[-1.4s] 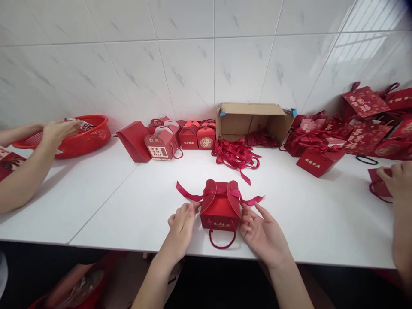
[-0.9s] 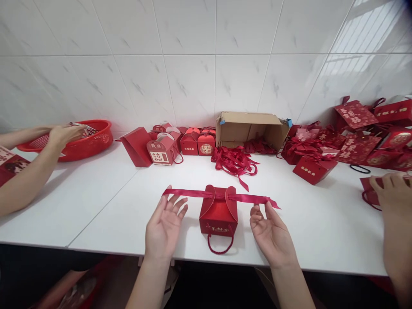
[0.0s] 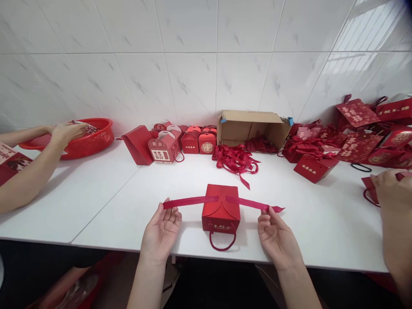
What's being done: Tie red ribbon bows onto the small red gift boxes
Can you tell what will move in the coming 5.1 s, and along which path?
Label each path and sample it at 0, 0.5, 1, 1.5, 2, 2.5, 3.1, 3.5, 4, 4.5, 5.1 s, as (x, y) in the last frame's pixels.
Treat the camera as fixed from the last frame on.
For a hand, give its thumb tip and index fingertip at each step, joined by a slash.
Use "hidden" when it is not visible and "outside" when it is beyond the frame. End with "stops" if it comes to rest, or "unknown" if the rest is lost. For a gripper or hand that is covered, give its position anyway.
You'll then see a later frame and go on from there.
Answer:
red satin ribbon: (221, 199) (223, 195) (224, 195) (223, 201) (225, 204) (230, 155) (223, 159) (227, 177) (221, 198) stops
left hand: (163, 206)/(167, 200) (159, 188)/(157, 188) (181, 146)/(179, 143) (211, 130)/(210, 129) (219, 131)/(229, 130) (241, 145)/(241, 147) (221, 148)/(225, 140) (179, 167)/(169, 150) (177, 195)/(177, 193) (212, 198)/(203, 192) (212, 202)/(191, 205)
right hand: (266, 210)/(269, 209) (281, 195)/(286, 196) (270, 150)/(268, 148) (245, 135)/(241, 137) (255, 123)/(249, 132) (236, 150)/(230, 148) (237, 159)/(224, 161) (279, 174)/(272, 170) (279, 191)/(272, 185) (230, 197)/(236, 199) (237, 198)/(248, 206)

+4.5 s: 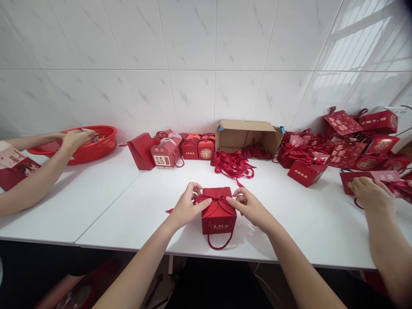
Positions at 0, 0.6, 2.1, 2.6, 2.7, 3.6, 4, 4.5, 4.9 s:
red satin ribbon: (219, 199) (219, 201) (224, 191) (221, 197) (221, 199) (222, 188) (217, 190) (218, 191) (217, 193)
left hand: (211, 198)/(203, 193) (211, 202)/(192, 205) (216, 189)/(214, 177) (211, 196)/(202, 208) (210, 197)/(199, 208) (237, 167)/(236, 175) (217, 190)/(214, 190) (217, 196)/(210, 195) (214, 194)/(210, 195)
right hand: (227, 197)/(234, 200) (234, 197)/(244, 206) (222, 190)/(220, 194) (228, 190)/(224, 198) (230, 191)/(227, 199) (218, 199)/(223, 208) (218, 193)/(227, 207) (222, 193)/(223, 191) (222, 196)/(218, 195)

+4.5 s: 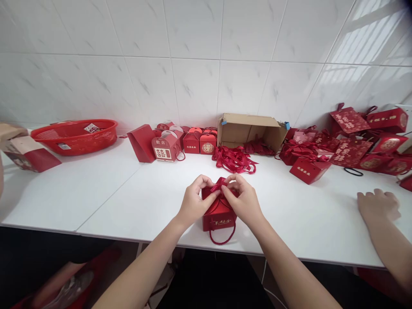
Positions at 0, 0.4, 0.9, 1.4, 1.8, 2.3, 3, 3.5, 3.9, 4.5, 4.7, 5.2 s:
red satin ribbon: (219, 185) (219, 188) (220, 188) (224, 185) (223, 196) (220, 199) (218, 200) (220, 202) (221, 202) (221, 200) (222, 199) (224, 200)
left hand: (218, 191)/(211, 190) (215, 189)/(211, 190) (218, 188)/(214, 188) (222, 190)/(221, 189) (219, 193)/(220, 195) (217, 196)/(219, 198) (211, 190)/(214, 194) (213, 202)/(213, 199) (217, 205)/(209, 200) (217, 200)/(207, 200) (222, 195)/(208, 197) (226, 195)/(210, 197)
right hand: (223, 188)/(225, 186) (223, 191)/(219, 190) (221, 191)/(217, 198) (226, 187)/(218, 192) (236, 200)/(234, 190) (226, 196)/(220, 187) (230, 205)/(214, 207) (229, 204)/(214, 211) (227, 206)/(215, 212) (230, 204)/(215, 211) (230, 201)/(218, 208) (233, 193)/(234, 195)

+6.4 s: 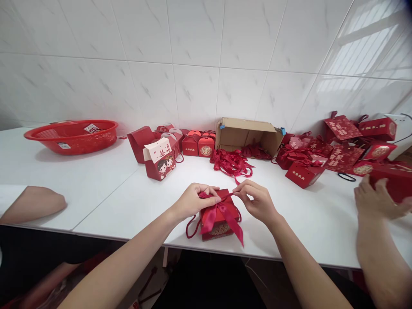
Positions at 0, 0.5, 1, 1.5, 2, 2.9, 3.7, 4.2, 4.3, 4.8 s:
red gift box with cord handles: (218, 217) (219, 216) (220, 216) (222, 215) (221, 216) (220, 215) (219, 218) (288, 168) stops
red satin ribbon: (221, 204) (220, 201) (222, 202) (222, 202) (219, 203) (218, 204) (218, 205) (290, 157) stops
left hand: (222, 200)/(212, 204) (222, 194)/(207, 198) (224, 201)/(213, 204) (222, 194)/(212, 196) (210, 209)/(198, 225) (203, 214)/(189, 226) (187, 214)/(180, 225) (186, 215)/(175, 227) (186, 215)/(174, 227) (181, 208)/(174, 203)
right hand: (237, 193)/(242, 204) (235, 198)/(235, 194) (236, 193)/(240, 195) (240, 190)/(242, 186) (220, 199)/(221, 201) (218, 202)/(221, 206) (233, 238)/(228, 186) (276, 204)/(294, 193) (261, 209)/(264, 198) (198, 210)/(198, 194)

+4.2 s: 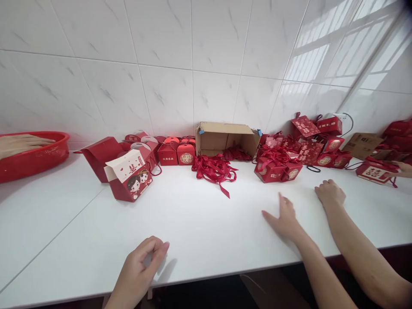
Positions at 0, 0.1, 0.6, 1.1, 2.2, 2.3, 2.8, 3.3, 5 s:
red and cream cartoon couple gift box: (129, 177) (129, 177) (129, 177) (131, 177) (174, 190) (180, 181) (188, 169) (180, 178) (180, 178)
left hand: (167, 245)/(155, 264) (168, 245)/(153, 264) (161, 236)/(152, 231) (145, 187)/(124, 182) unknown
right hand: (263, 208)/(277, 194) (250, 216)/(251, 203) (182, 233)/(181, 212) (183, 204)/(185, 193) (184, 211)/(184, 204) (192, 199)/(191, 193) (199, 184)/(204, 172) (205, 187)/(203, 175) (205, 193)/(202, 186)

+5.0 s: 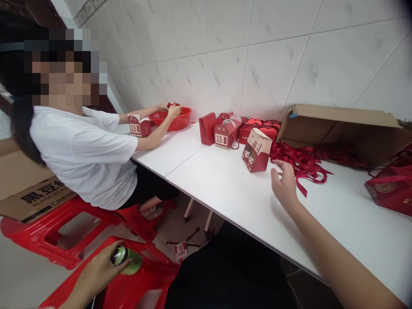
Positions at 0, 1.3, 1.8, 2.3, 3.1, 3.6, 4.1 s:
green thermos bottle: (131, 262) (273, 256) (274, 259) (291, 296) (382, 277) (355, 250) hidden
steel and green thermos lid: (119, 255) (278, 232) (281, 213) (240, 175) hidden hidden (237, 185)
left hand: (129, 251)/(124, 243) (284, 282)/(292, 192) (325, 284)/(318, 206) (237, 153)/(264, 174) unknown
right hand: (277, 169)/(276, 162) (242, 257)/(268, 218) (257, 242)/(257, 221) unknown

